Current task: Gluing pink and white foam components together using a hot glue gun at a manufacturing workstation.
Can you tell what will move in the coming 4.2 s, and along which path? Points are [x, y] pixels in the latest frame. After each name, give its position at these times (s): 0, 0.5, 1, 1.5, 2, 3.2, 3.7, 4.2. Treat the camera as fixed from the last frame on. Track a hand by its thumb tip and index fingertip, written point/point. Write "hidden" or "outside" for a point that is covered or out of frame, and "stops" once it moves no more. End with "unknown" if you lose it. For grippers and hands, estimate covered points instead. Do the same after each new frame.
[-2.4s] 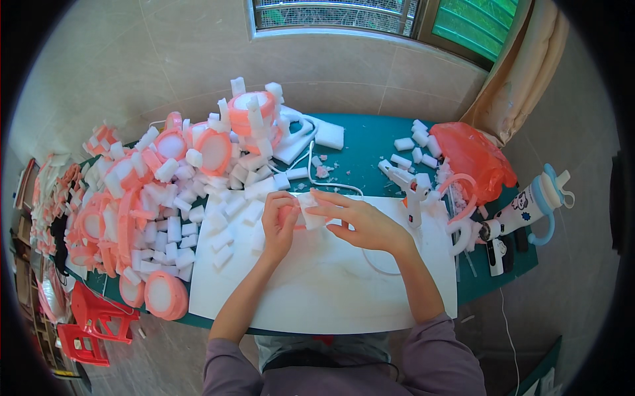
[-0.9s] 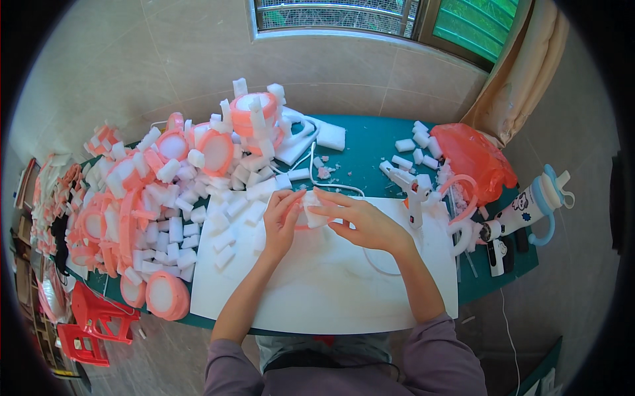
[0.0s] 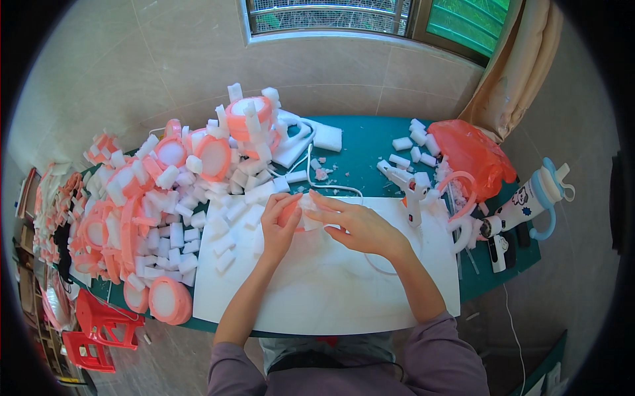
left hand: [298, 210]/[299, 196] [295, 208]/[298, 197] [292, 208]/[297, 198] [295, 211]/[296, 199] [292, 208]/[295, 198] [293, 208]/[297, 197] [291, 207]/[296, 199] [287, 205]/[293, 201]

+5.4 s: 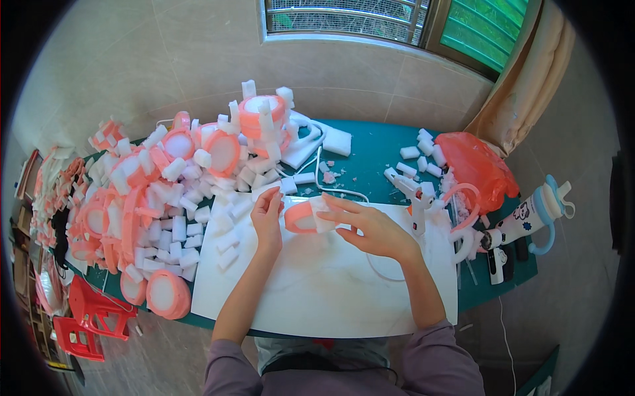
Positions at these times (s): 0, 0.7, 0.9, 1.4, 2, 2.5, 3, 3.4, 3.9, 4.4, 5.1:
pink foam ring with white centre and white block: [308, 217] [315, 212] [314, 212] [312, 215] [316, 214] [316, 214] [316, 214] [314, 214] [316, 213] [321, 213] [327, 217]
left hand: [276, 194]/[278, 187] [286, 193]/[293, 186] [286, 193]/[295, 189] [288, 199]/[293, 182] [305, 216]/[310, 193] [304, 208]/[311, 194] [302, 210]/[308, 193] [299, 209]/[306, 192] [302, 205]/[308, 189] [313, 209]/[318, 192] [320, 216]/[327, 199]
right hand: [343, 232]/[318, 216] [351, 225]/[331, 211] [351, 226]/[330, 210] [346, 227]/[325, 212] [337, 231]/[315, 210] [336, 229]/[315, 208] [337, 227]/[315, 208] [335, 228]/[312, 209] [334, 220]/[315, 205] [342, 227]/[327, 202] [347, 236]/[338, 206]

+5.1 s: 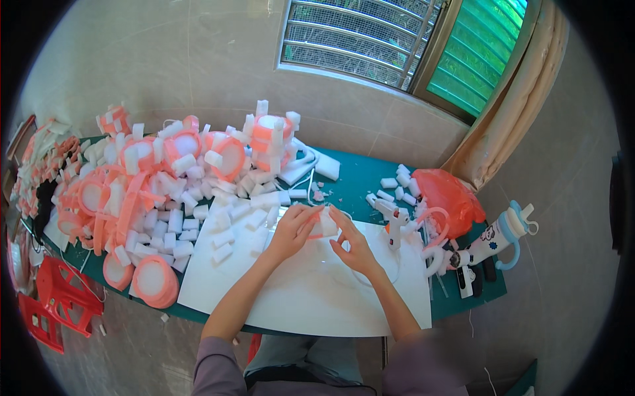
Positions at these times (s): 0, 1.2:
left hand: [312, 222]/[320, 208] [303, 221]/[298, 207]
right hand: [334, 243]/[330, 214] [382, 239]/[392, 246]

